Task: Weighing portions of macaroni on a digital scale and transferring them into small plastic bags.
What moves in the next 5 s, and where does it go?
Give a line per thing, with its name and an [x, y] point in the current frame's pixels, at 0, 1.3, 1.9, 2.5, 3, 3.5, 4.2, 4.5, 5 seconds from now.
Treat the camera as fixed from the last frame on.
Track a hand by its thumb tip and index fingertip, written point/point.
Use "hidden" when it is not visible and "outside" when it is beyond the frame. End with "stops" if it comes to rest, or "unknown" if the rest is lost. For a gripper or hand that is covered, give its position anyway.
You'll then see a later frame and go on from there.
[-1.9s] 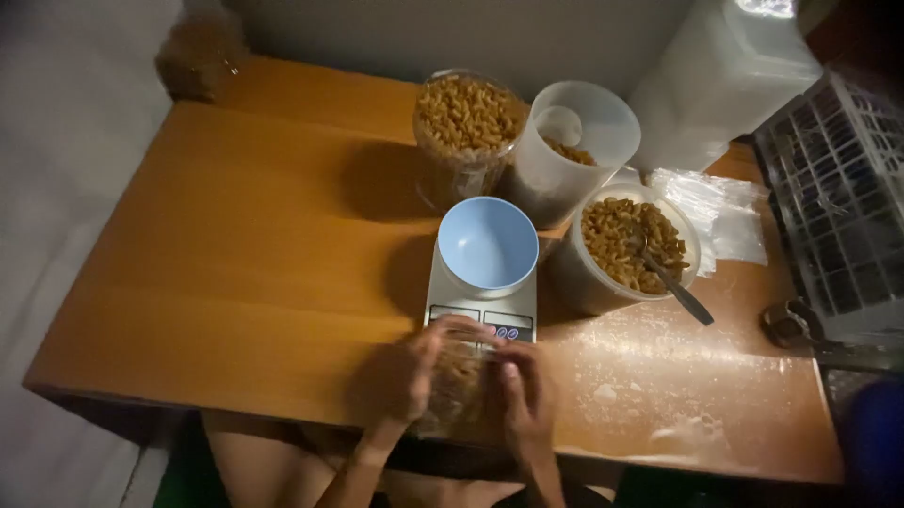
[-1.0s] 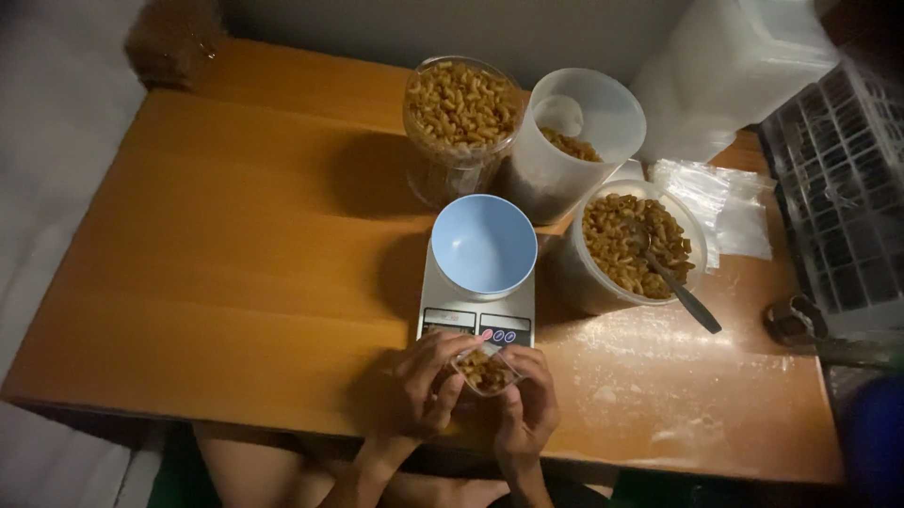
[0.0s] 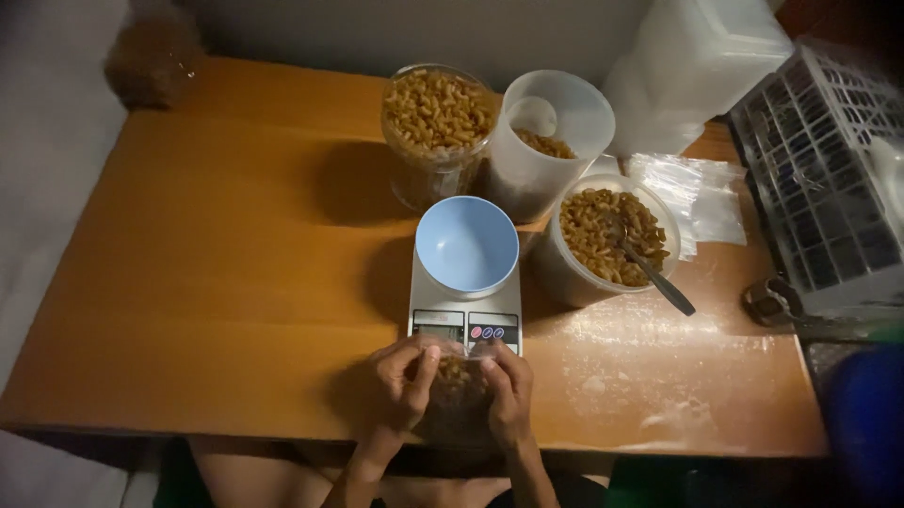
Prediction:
small plastic bag filled with macaroni: [455, 387] [453, 420] [454, 422] [454, 416] [461, 400] [455, 399] [438, 411] [480, 403] [468, 382]
left hand: [434, 348]/[456, 353] [458, 373]/[460, 386] [468, 378]/[464, 387] [462, 368]/[465, 375] [445, 356]/[475, 353] [437, 349]/[449, 372] [376, 357]/[422, 324] [413, 349]/[446, 347] [459, 395]/[442, 389]
right hand: [489, 360]/[470, 367] [479, 378]/[477, 389] [475, 380]/[471, 386] [479, 374]/[489, 389] [507, 363]/[478, 367] [507, 354]/[488, 378] [431, 435]/[436, 371] [471, 402]/[475, 354] [501, 359]/[465, 361]

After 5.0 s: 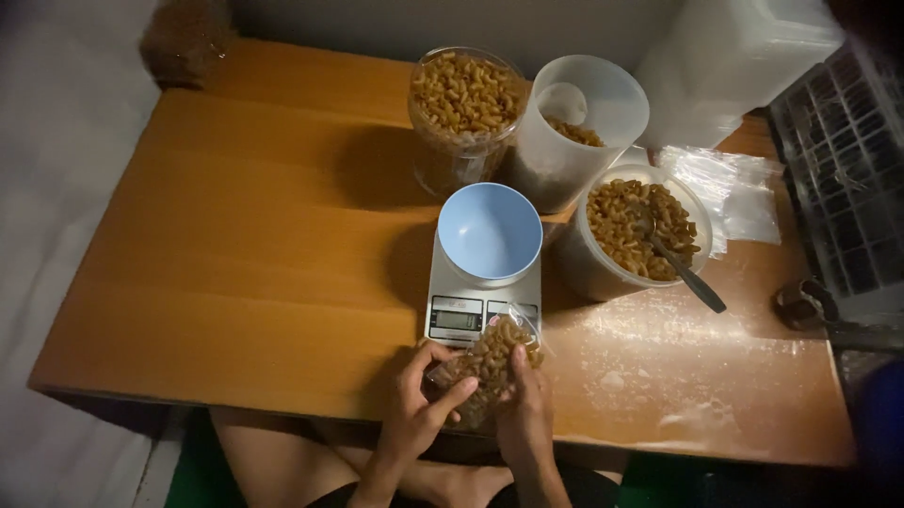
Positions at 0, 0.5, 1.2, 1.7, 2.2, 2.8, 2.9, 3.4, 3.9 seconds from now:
small plastic bag filled with macaroni: [484, 367] [472, 361] [331, 304] [186, 132] [188, 100] [246, 110] [251, 102] outside [152, 7]
left hand: [474, 381]/[457, 375] [454, 370]/[446, 353] [315, 297]/[333, 277] [213, 137]/[168, 107] [224, 113]/[185, 81] [280, 132]/[258, 105] [282, 120]/[271, 104] [207, 23]/outside [317, 102]/[288, 54]
right hand: [518, 348]/[481, 348] [502, 362]/[502, 334] [478, 381]/[461, 372] [468, 379]/[454, 374] [475, 376]/[461, 371] [466, 387]/[472, 378] [462, 389]/[473, 379] [459, 381]/[475, 377] [480, 359]/[464, 363]

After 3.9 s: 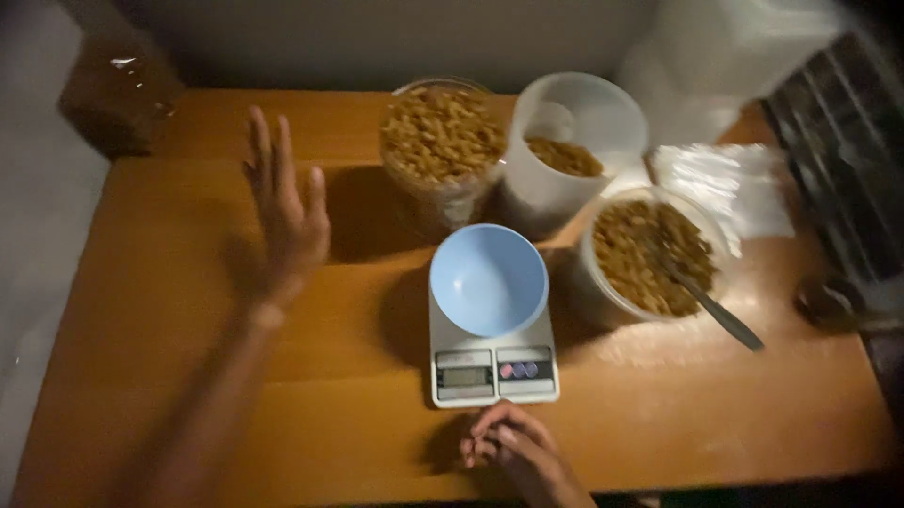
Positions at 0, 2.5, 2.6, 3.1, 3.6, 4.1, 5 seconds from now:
empty clear plastic bag: hidden hidden [515, 484] [472, 503] outside [515, 499] [362, 257]
metal spoon: [702, 296] [702, 296] [702, 296] [702, 296] [702, 296] [702, 296] [713, 240]
left hand: [313, 166]/[280, 117] outside outside/[547, 449] outside/[503, 455] outside/[525, 479] [516, 503]/[507, 450] [310, 227]/[361, 208]
right hand: [499, 432]/[482, 435] [597, 488]/[552, 452] [590, 502]/[557, 465] outside outside outside [746, 201]/[740, 208]

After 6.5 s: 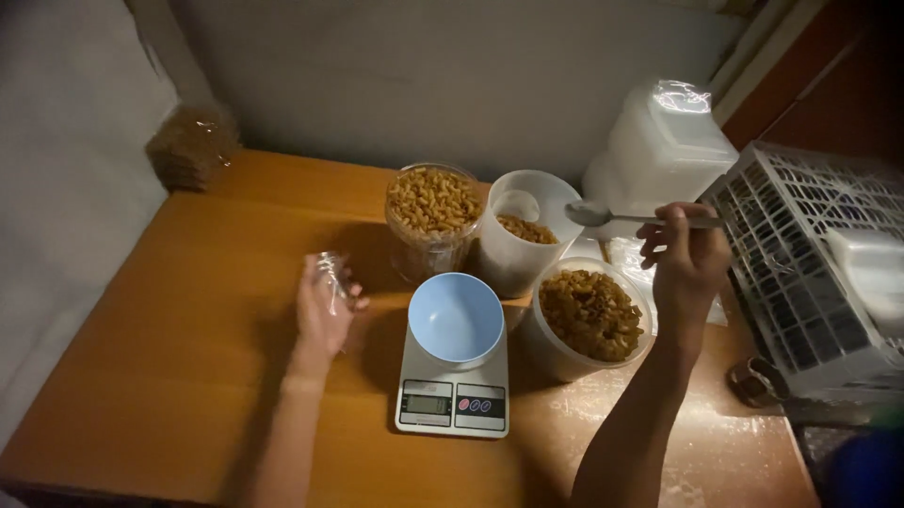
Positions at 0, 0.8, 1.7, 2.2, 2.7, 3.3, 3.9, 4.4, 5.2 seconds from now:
empty clear plastic bag: [336, 294] [364, 352] stops
metal spoon: [636, 219] [706, 241] [716, 273] [676, 263] [627, 266] [615, 265] [682, 210] [616, 211] [644, 225]
tall translucent plastic container: [525, 229] [534, 232] [524, 118] [486, 152] [493, 154] [498, 150] [508, 166] [518, 168] [520, 185]
white tub of macaroni: [585, 319] [585, 319] [585, 319] [585, 319] [585, 319] [571, 308] [577, 299] stops
left hand: [311, 264]/[345, 257] [524, 193]/[508, 171] [491, 50]/[499, 67] [477, 95]/[492, 92] [519, 125]/[503, 87] [491, 222]/[504, 90] [511, 237]/[541, 113] [507, 234]/[566, 123] [501, 251]/[568, 152]
right hand: [677, 210]/[664, 216] [747, 225]/[724, 231] [764, 248]/[740, 255] [723, 234]/[698, 242] [670, 248]/[646, 256] [645, 232]/[629, 247] [733, 210]/[703, 210] [654, 192]/[632, 204] [676, 204]/[659, 217]

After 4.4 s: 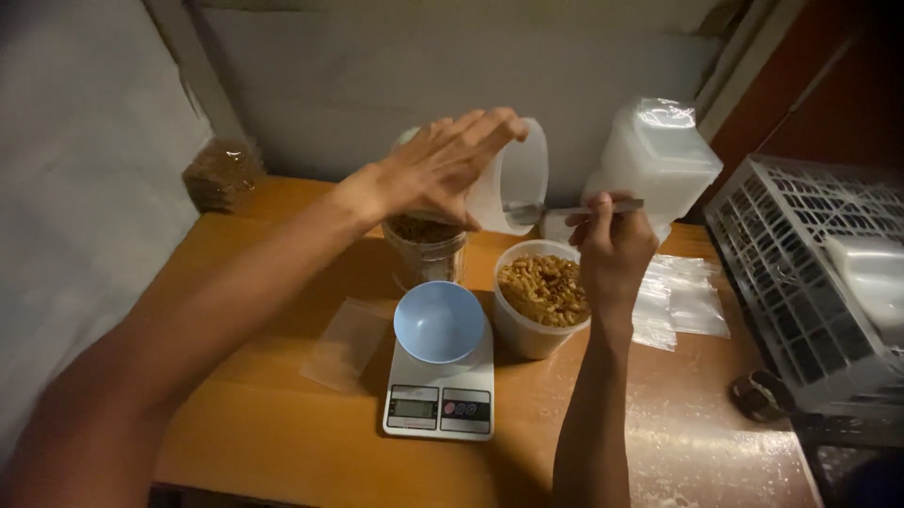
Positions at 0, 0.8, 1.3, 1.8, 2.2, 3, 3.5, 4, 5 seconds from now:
metal spoon: [568, 212] [596, 224] [555, 222] [626, 254] [619, 233] [593, 228] [633, 250] [536, 220] [624, 257]
left hand: [478, 238]/[521, 135] [474, 254]/[524, 160] [473, 252]/[524, 158] [471, 251]/[521, 158] [475, 254]/[518, 161] [469, 254]/[519, 156] [476, 257]/[514, 162] [471, 253]/[522, 157] [472, 258]/[512, 163]
right hand: [607, 194]/[589, 207] [630, 205]/[615, 218] [582, 205]/[570, 215] [652, 225]/[642, 242] [660, 208]/[646, 220] [620, 209]/[610, 220] [667, 221]/[651, 237] [550, 204]/[541, 216] [659, 229]/[641, 243]

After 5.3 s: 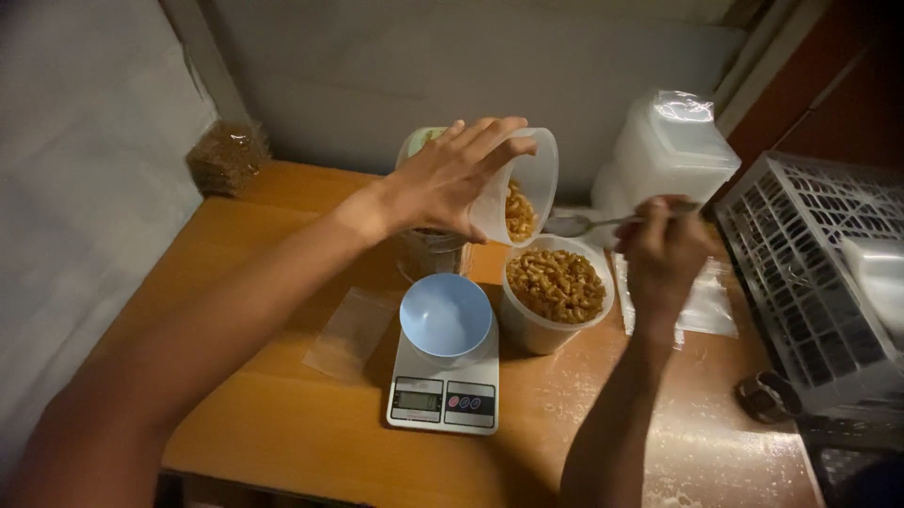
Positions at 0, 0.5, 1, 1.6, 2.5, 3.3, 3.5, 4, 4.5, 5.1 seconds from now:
metal spoon: [614, 222] [556, 215] [634, 241] [606, 217] [627, 229] [577, 217] [540, 214] [595, 221] [633, 252] [553, 216]
right hand: [658, 200]/[636, 214] [575, 197]/[565, 208] [664, 213]/[651, 225] [647, 198]/[625, 211] [650, 210]/[639, 224] [610, 196]/[596, 211] [564, 197]/[550, 211] [620, 203]/[606, 213] [663, 221]/[647, 239] [577, 196]/[565, 208]

